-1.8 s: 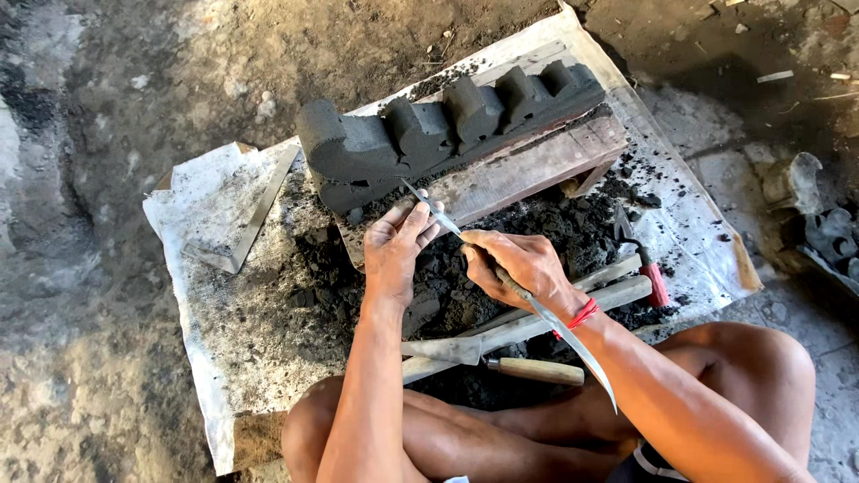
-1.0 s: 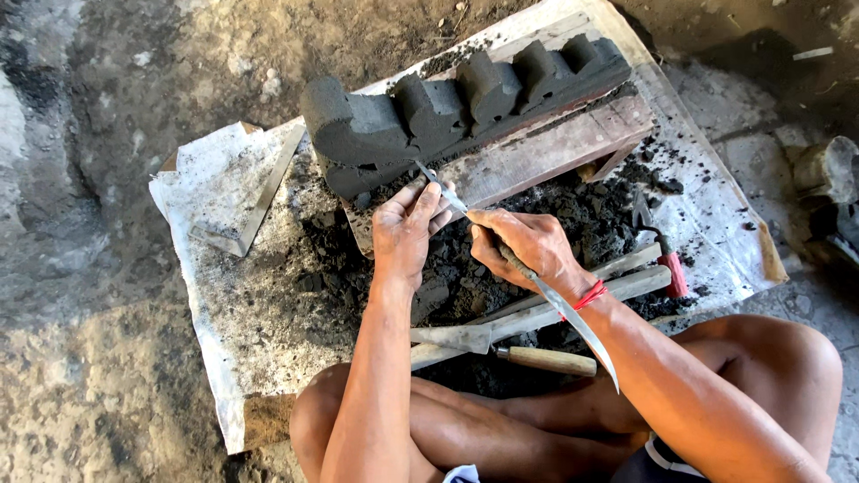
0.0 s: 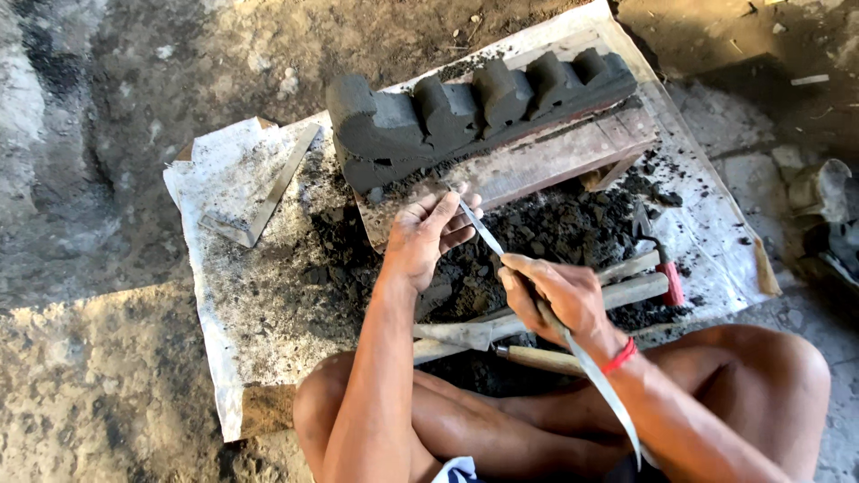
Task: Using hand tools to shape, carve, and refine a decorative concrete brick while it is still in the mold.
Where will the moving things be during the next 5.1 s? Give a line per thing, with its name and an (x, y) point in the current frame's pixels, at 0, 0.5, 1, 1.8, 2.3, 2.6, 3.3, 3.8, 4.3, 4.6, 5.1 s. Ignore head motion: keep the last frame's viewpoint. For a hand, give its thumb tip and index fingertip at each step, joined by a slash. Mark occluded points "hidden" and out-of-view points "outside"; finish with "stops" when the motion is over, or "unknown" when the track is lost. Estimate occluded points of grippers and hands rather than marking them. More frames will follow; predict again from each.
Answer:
double-ended metal carving knife: (548, 311) (506, 295) (499, 281) (491, 266) (531, 312) (618, 311) (470, 313) (464, 290) (463, 303) (456, 297) (440, 295)
left hand: (454, 191)/(459, 189) (462, 198)/(461, 198) (461, 198)/(450, 191) (454, 195)/(444, 191) (454, 211)/(459, 206) (517, 312)/(541, 309) (420, 236)/(410, 228) (415, 219)/(405, 207) (415, 215)/(404, 205) (421, 214)/(412, 208) (422, 214)/(415, 205)
right hand: (512, 277)/(501, 270) (491, 273)/(485, 251) (481, 258)/(477, 239) (472, 243)/(468, 225) (496, 273)/(490, 262) (594, 335)/(561, 321) (449, 289)/(446, 265) (436, 265)/(434, 242) (441, 276)/(438, 260) (439, 271)/(435, 250) (433, 259)/(427, 247)

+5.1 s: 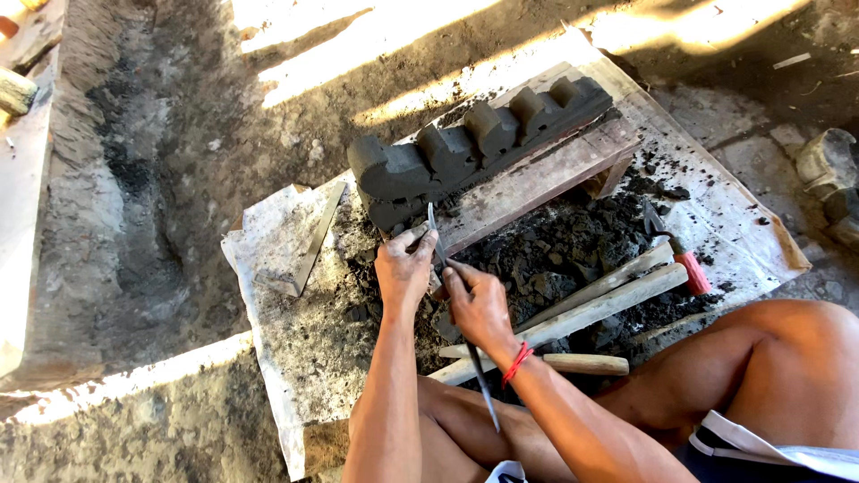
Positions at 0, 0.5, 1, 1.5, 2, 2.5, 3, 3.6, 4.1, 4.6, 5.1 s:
double-ended metal carving knife: (459, 306) (460, 306) (454, 312) (444, 304) (445, 330) (553, 326) (548, 283) (515, 251) (513, 234) (515, 223) (526, 237)
left hand: (433, 238)/(427, 232) (423, 240)/(422, 237) (423, 241)/(422, 238) (428, 230)/(422, 226) (433, 237)/(429, 237) (450, 239)/(419, 223) (462, 257)/(444, 260) (426, 259)/(411, 257) (437, 258)/(424, 257) (426, 259)/(416, 258) (423, 259)/(407, 255)
right hand: (448, 274)/(442, 266) (441, 284)/(437, 274) (437, 287)/(432, 275) (440, 271)/(432, 266) (442, 290)/(434, 282) (521, 319)/(525, 292) (527, 287)/(513, 273) (498, 250)/(484, 235) (500, 234)/(488, 220) (512, 225)/(488, 213) (512, 243)/(501, 237)

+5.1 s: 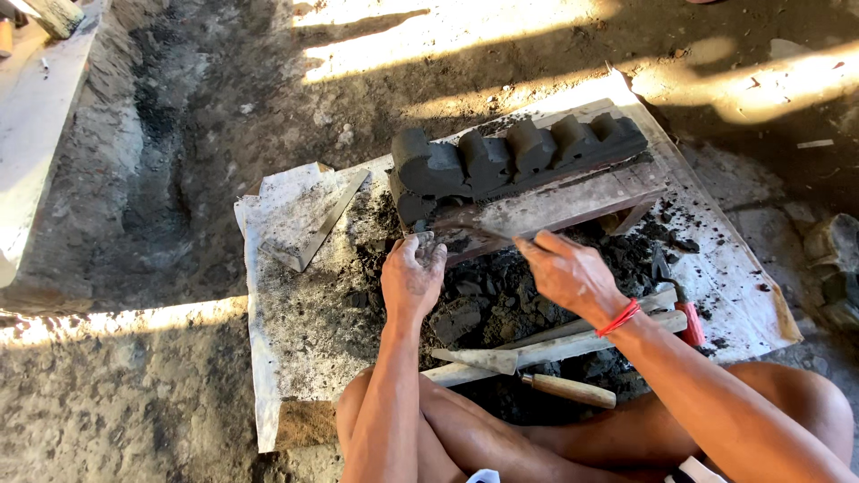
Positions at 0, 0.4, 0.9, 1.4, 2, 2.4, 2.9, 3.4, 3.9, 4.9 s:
double-ended metal carving knife: (544, 252) (560, 296) (542, 295) (854, 370) outside outside outside outside outside (704, 265)
wooden-handled trowel: (526, 378) (526, 378) (526, 378) (526, 378) (511, 374) (500, 352) (496, 350) (416, 353) (339, 389) hidden
long flat wooden slat: (556, 349) (556, 349) (556, 349) (556, 349) (556, 349) (556, 349) (556, 349) (556, 349) (475, 380) (579, 370)
small red-handled trowel: (680, 298) (680, 298) (680, 298) (680, 298) (680, 298) (680, 298) (680, 298) (680, 298) (688, 291) (702, 278)
left hand: (441, 253)/(425, 246) (444, 253)/(418, 234) (437, 260)/(420, 252) (555, 349)/(544, 325) (540, 397)/(545, 372) (544, 369)/(536, 336) (554, 380)/(532, 358) (468, 411)/(479, 382) (389, 416)/(395, 373) (479, 384)/(470, 374)
right hand: (529, 255)/(519, 247) (538, 293)/(531, 278) (526, 298)/(512, 282) (815, 358)/(807, 335) outside outside outside outside (854, 379)/(786, 341) (694, 273)/(721, 274)

